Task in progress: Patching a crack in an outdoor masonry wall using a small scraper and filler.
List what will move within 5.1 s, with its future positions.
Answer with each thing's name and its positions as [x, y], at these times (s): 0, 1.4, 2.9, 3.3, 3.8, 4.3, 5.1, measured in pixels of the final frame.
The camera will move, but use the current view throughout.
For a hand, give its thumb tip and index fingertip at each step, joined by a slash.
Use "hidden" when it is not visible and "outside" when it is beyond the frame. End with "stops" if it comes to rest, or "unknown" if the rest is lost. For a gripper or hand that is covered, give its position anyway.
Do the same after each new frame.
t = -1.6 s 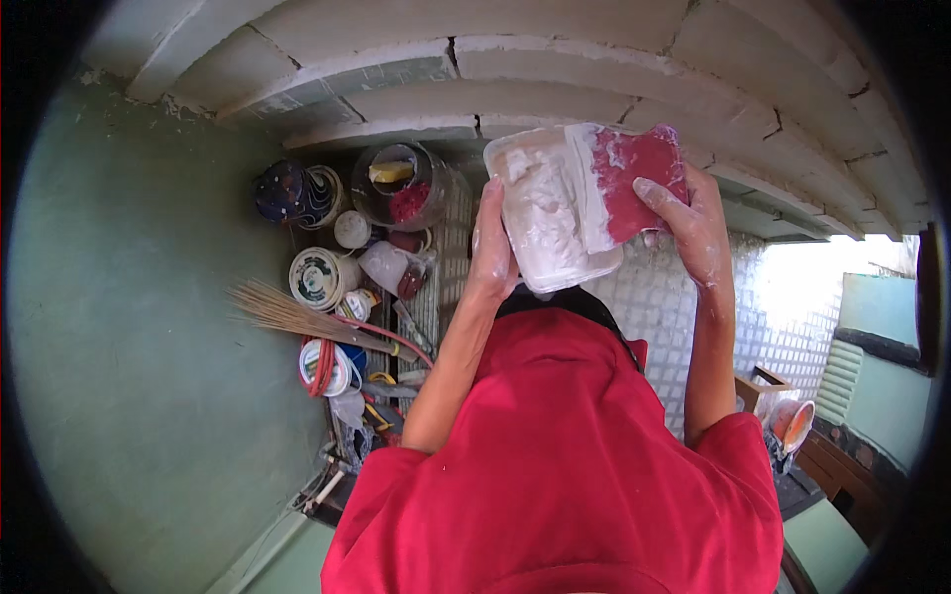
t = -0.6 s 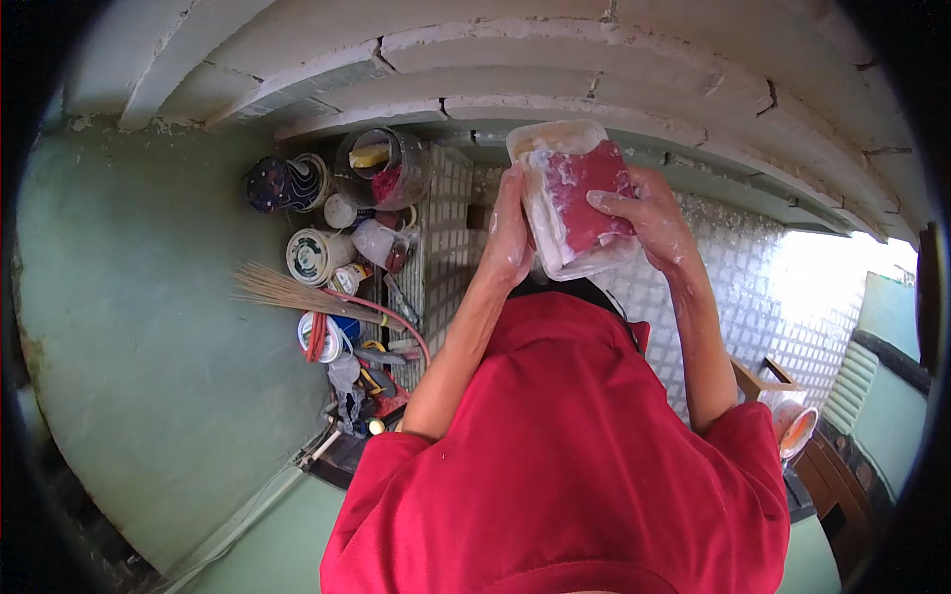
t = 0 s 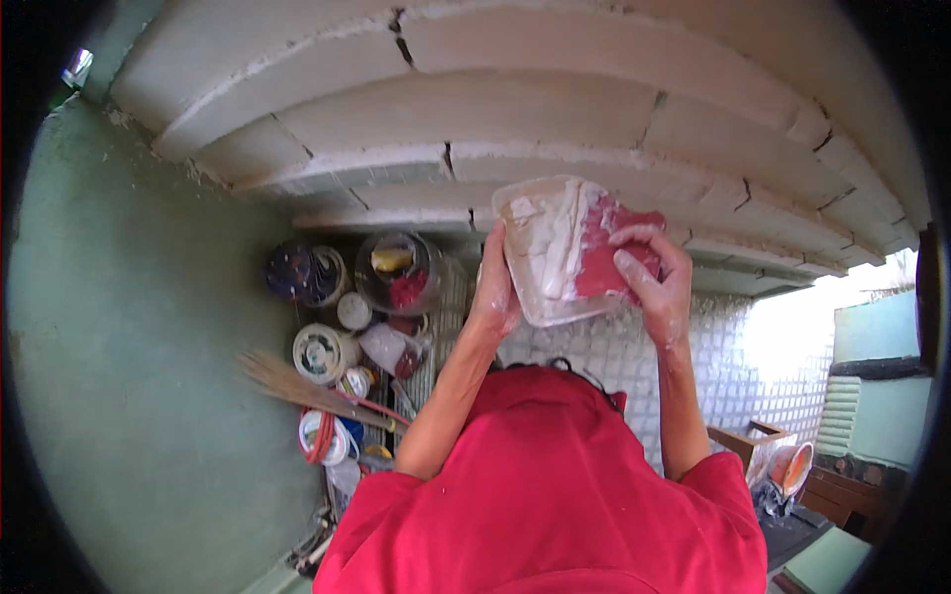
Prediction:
white plastic tub of filler: [556, 249] [480, 210] [449, 240] [437, 244] [438, 247] [429, 248] [431, 253]
red plastic scraper: [609, 248] outside outside outside outside outside outside
left hand: [500, 220]/[544, 212] [417, 183]/[466, 176] [392, 223]/[437, 210] [381, 228]/[424, 215] [381, 230]/[423, 216] [373, 236]/[411, 219] [375, 241]/[412, 225]
right hand: [621, 264]/[622, 234] outside outside outside outside outside outside

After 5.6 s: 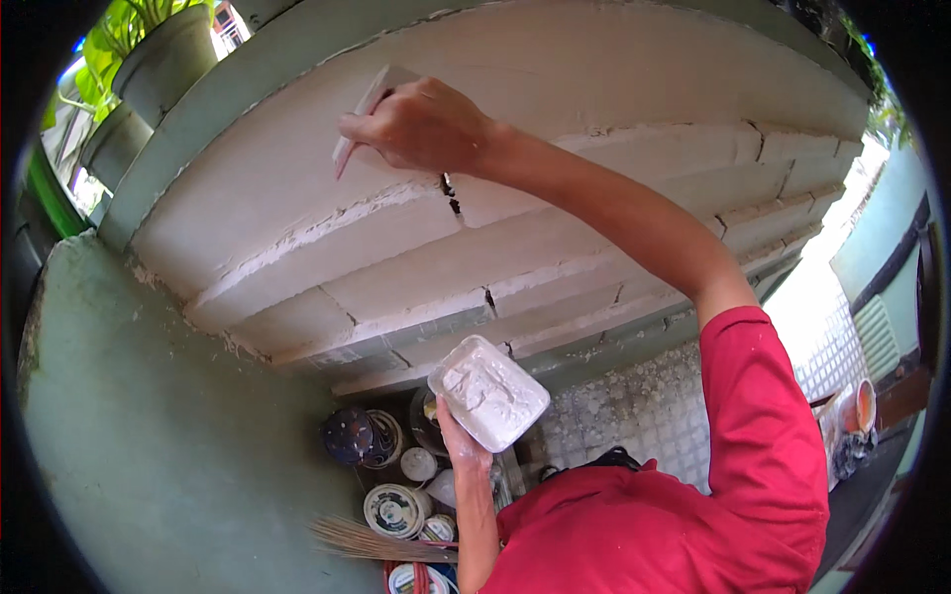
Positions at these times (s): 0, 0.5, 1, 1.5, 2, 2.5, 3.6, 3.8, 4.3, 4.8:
white plastic tub of filler: [489, 394] [495, 389] [489, 391] [476, 396] [470, 397] [474, 400] [469, 403] [475, 402] [493, 393] [483, 414]
red plastic scraper: [369, 116] [604, 133] [520, 102] [389, 102] [423, 90] [426, 132] [416, 156] [412, 84] [543, 130] [416, 93]
left hand: [438, 396]/[464, 372] [447, 386]/[471, 365] [439, 395]/[462, 372] [426, 404]/[449, 380] [421, 403]/[445, 378] [424, 405]/[447, 381] [420, 412]/[443, 387] [424, 408]/[448, 383] [440, 397]/[466, 374] [433, 418]/[457, 393]
right hand: [377, 136]/[373, 139] [618, 144]/[609, 130] [520, 114]/[510, 106] [382, 98]/[398, 89] [459, 88]/[449, 115] [451, 135]/[439, 141] [434, 125]/[435, 114] [427, 79]/[432, 58] [577, 127]/[573, 165] [414, 109]/[405, 130]

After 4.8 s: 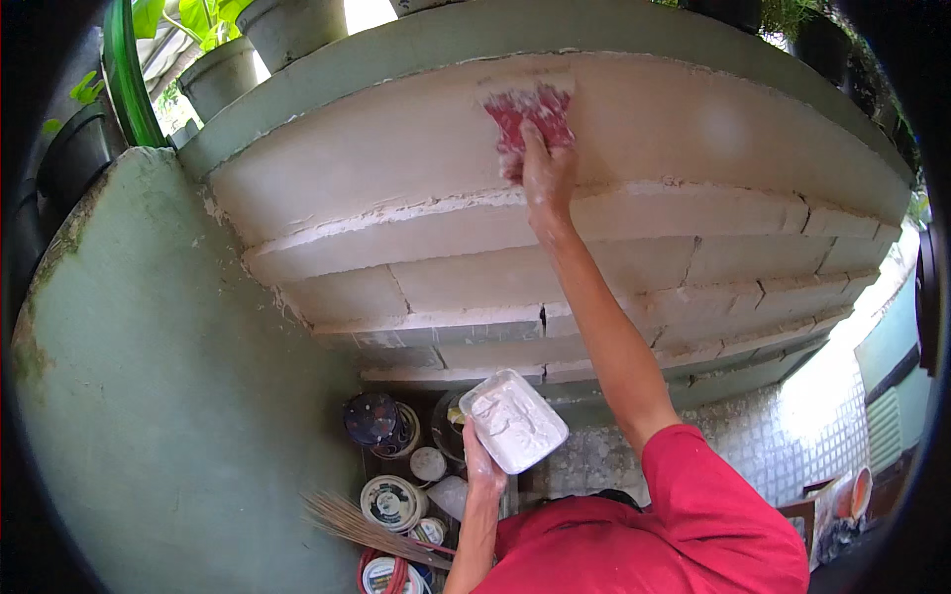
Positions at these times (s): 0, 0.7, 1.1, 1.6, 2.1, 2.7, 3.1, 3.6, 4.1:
white plastic tub of filler: [514, 422] [511, 431] [513, 429] [515, 433] [508, 432] [510, 440] [505, 442] [499, 444] [496, 443]
red plastic scraper: [529, 113] [560, 193] [691, 146] [489, 136] [591, 106] [642, 158] [468, 154] [547, 146] [475, 146]
left hand: [467, 415]/[494, 398] [464, 424]/[493, 405] [467, 422]/[495, 403] [470, 426]/[498, 407] [461, 428]/[487, 408] [464, 435]/[491, 415] unknown
right hand: [525, 126]/[512, 142] [561, 194]/[554, 201] [692, 151]/[689, 162] [493, 171]/[497, 173] [584, 143]/[584, 141] [633, 173]/[637, 180] [473, 192]/[472, 177] [552, 161]/[547, 160] [490, 163]/[472, 142]

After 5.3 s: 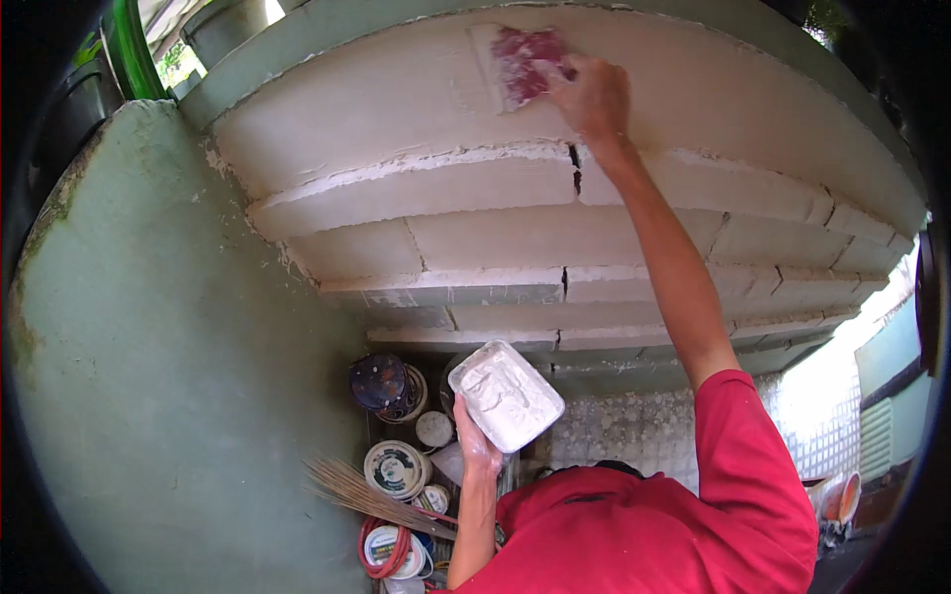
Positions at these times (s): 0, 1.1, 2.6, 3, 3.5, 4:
white plastic tub of filler: [507, 396] [514, 393] [540, 411] [506, 409] [503, 418] [495, 416]
red plastic scraper: [519, 65] [626, 104] [505, 59] [503, 44] [503, 105] [515, 116]
left hand: [458, 393]/[486, 372] [465, 389]/[494, 369] [491, 416]/[515, 393] [457, 412]/[485, 390] [455, 417]/[485, 397] [444, 415]/[472, 395]
right hand: [547, 64]/[566, 69] [651, 111]/[651, 82] [513, 87]/[487, 67] [516, 71]/[482, 44] [521, 135]/[492, 108] [552, 123]/[525, 107]

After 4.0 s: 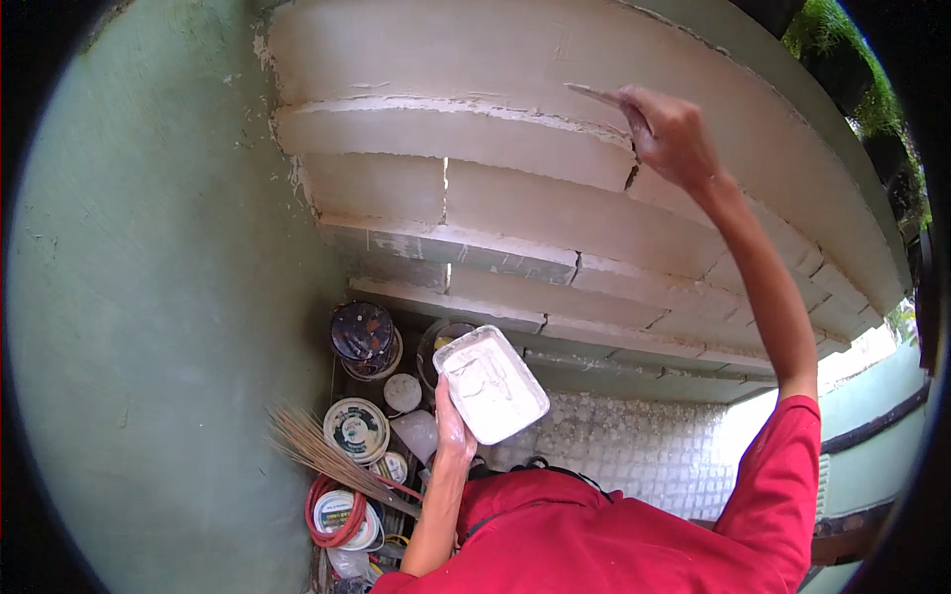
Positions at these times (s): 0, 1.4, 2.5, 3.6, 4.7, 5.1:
white plastic tub of filler: [492, 385] [524, 359] [472, 384] [452, 381] stops
red plastic scraper: [603, 98] [577, 91] [594, 42] [651, 74] [651, 97] [528, 41]
left hand: [440, 376]/[469, 360] [475, 360]/[496, 337] [419, 375]/[448, 355] [400, 371]/[430, 352] [389, 373]/[418, 354] [391, 374]/[423, 356]
right hand: [633, 115]/[616, 94] [609, 105]/[614, 108] [577, 61]/[581, 62] [646, 85]/[642, 94] [640, 110]/[639, 121] [551, 75]/[553, 49]

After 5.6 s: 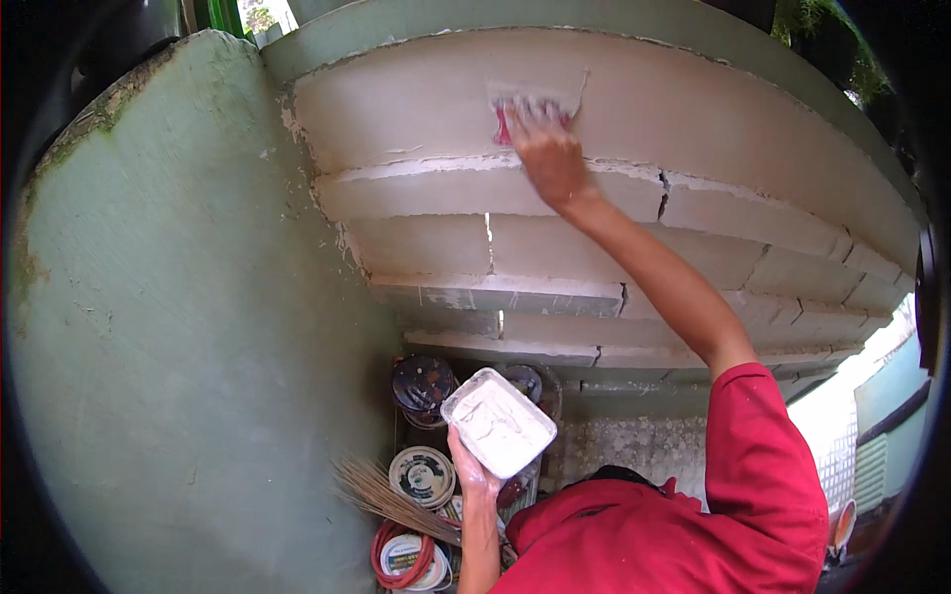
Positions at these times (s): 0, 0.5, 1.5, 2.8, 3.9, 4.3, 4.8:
white plastic tub of filler: [499, 423] [489, 419] [487, 419] [497, 416] [527, 403] [522, 406] [517, 410]
red plastic scraper: [532, 113] [537, 88] [540, 113] [509, 111] [522, 83] [524, 114] [613, 105]
left hand: [449, 425]/[475, 401] [440, 420]/[465, 397] [436, 420]/[460, 395] [447, 421]/[471, 397] [482, 412]/[501, 388] unknown
right hand: [518, 135]/[516, 116] [529, 112]/[519, 89] [547, 136]/[529, 109] [542, 117]/[509, 114] [556, 99]/[544, 110] [552, 119]/[556, 127] [643, 127]/[629, 110]

